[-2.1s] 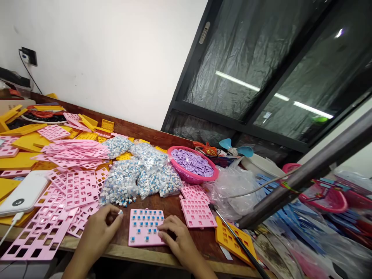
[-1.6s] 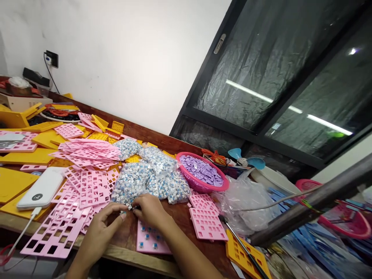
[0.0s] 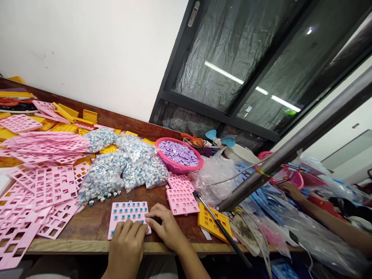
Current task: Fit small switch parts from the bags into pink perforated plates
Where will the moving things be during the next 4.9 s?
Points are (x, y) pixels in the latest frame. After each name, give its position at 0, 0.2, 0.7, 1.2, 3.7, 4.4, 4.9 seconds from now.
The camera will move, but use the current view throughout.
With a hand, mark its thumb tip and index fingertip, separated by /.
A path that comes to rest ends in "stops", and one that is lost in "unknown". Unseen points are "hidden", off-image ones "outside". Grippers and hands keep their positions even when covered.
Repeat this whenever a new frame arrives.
pink perforated plate: (183, 201) (183, 201) (183, 201) (183, 201) (183, 201) (143, 211) (142, 215)
left hand: (141, 230)/(147, 228) (141, 236)/(148, 229) (135, 234)/(134, 204) (138, 234)/(136, 201) unknown
right hand: (147, 219)/(144, 218) (148, 219)/(144, 217) (158, 212)/(158, 214) (159, 211)/(158, 216) (177, 203)/(186, 194) (132, 229)/(145, 205) (120, 194)/(118, 191)

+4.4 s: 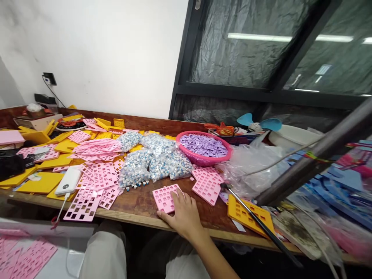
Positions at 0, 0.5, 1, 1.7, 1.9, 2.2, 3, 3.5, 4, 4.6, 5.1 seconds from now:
pink perforated plate: (169, 198) (167, 201) (167, 201) (167, 201) (167, 201) (167, 201) (167, 201) (161, 201) stops
small blue and white switch: hidden hidden (155, 174) (159, 184) (159, 184) (160, 186) (158, 188) stops
right hand: (160, 211)/(171, 194) (148, 185)/(147, 182) (155, 180)/(152, 176) (159, 190)/(157, 186) (159, 191)/(157, 187) (160, 192)/(157, 189) (158, 192)/(158, 192) (155, 195)/(154, 191) (155, 195)/(153, 191) (155, 194)/(154, 191) (155, 193)/(154, 188)

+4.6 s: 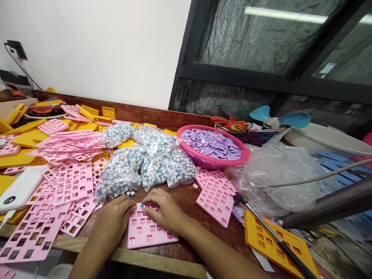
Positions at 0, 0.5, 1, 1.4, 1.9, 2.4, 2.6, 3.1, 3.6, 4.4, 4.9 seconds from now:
small blue and white switch: hidden hidden hidden hidden hidden (123, 209) (134, 223) (140, 218) (134, 212) (133, 214) (132, 215)
small blue and white switch: hidden hidden hidden hidden (150, 206) (159, 212) (155, 213) (158, 204) (150, 205) (150, 204) hidden
left hand: (133, 206)/(138, 210) (126, 201)/(128, 192) (116, 191)/(115, 175) (120, 202)/(126, 197) (120, 203)/(126, 202) (128, 215)/(134, 206) (138, 226)/(142, 222) (144, 220)/(146, 218) (138, 213)/(142, 213) (135, 222)/(141, 214) (132, 201)/(137, 199)
right hand: (143, 211)/(142, 206) (143, 210)/(142, 202) (140, 188)/(135, 179) (143, 199)/(134, 195) (148, 207)/(150, 204) (157, 216)/(154, 214) (155, 214)/(154, 214) (157, 206)/(153, 204) (149, 207)/(147, 204) (152, 207)/(149, 206) (148, 203)/(139, 200)

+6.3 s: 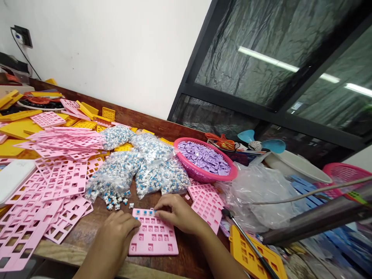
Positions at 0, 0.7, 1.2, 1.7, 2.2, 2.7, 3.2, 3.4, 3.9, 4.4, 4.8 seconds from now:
pink perforated plate: (153, 231) (154, 232) (155, 233) (146, 239) (138, 236) (137, 236) (137, 237) (138, 237) (140, 235) (140, 231) (138, 231)
left hand: (136, 224)/(141, 227) (133, 230)/(140, 229) (140, 238)/(144, 232) (119, 218)/(122, 218) (120, 221)/(122, 227) (125, 221)/(132, 218) (126, 220)/(133, 220) (129, 220)/(136, 222) (131, 219)/(134, 223) (130, 215)/(133, 219) (129, 225)/(131, 220)
right hand: (156, 210)/(153, 211) (157, 217)/(155, 216) (156, 215)/(159, 220) (150, 221)/(149, 222) (142, 219)/(143, 220) (129, 204)/(134, 204) (147, 210)/(144, 209) (150, 219)/(146, 218) (151, 220)/(146, 221) (149, 215)/(144, 214) (150, 214)/(147, 213)

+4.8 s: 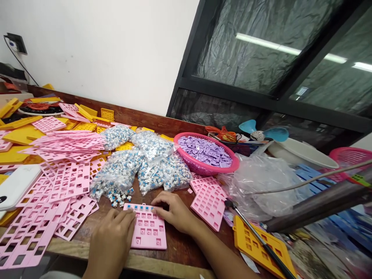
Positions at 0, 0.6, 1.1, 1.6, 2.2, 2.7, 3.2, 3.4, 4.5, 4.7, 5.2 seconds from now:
pink perforated plate: (144, 226) (142, 223) (139, 224) (138, 224) (146, 226) (146, 228) (146, 228) (146, 227) (135, 224) stops
left hand: (134, 221)/(136, 216) (115, 207)/(123, 199) (114, 207)/(114, 208) (129, 218)/(126, 218) (141, 216)/(140, 214) (140, 211)/(141, 213) (138, 212)/(141, 215) (138, 213)/(140, 217) (108, 208)/(113, 206) (108, 208)/(111, 207) (112, 217)/(116, 216)
right hand: (154, 210)/(151, 208) (150, 207)/(146, 205) (129, 199)/(122, 200) (154, 206)/(151, 204) (158, 210)/(154, 207) (160, 212)/(159, 211) (159, 211)/(159, 210) (159, 211)/(160, 209) (128, 203)/(120, 204) (124, 199)/(117, 199) (125, 196)/(123, 196)

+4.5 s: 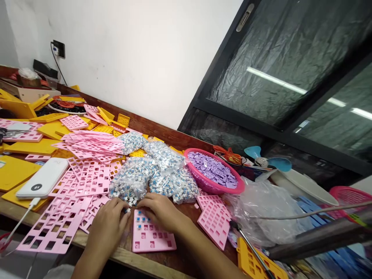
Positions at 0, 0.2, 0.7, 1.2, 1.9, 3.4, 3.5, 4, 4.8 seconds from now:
left hand: (127, 211)/(129, 210) (127, 211)/(129, 210) (133, 220)/(135, 220) (141, 229)/(150, 225) (147, 227)/(153, 226) (150, 233)/(155, 235) (149, 227)/(151, 227) (127, 205)/(128, 204) (146, 234)/(147, 238)
right hand: (145, 209)/(137, 209) (139, 204)/(133, 204) (141, 202)/(139, 202) (155, 223)/(152, 221) (156, 218)/(153, 221) (162, 209)/(160, 208) (162, 212)/(161, 210) (160, 220)/(163, 217) (161, 217)/(158, 219)

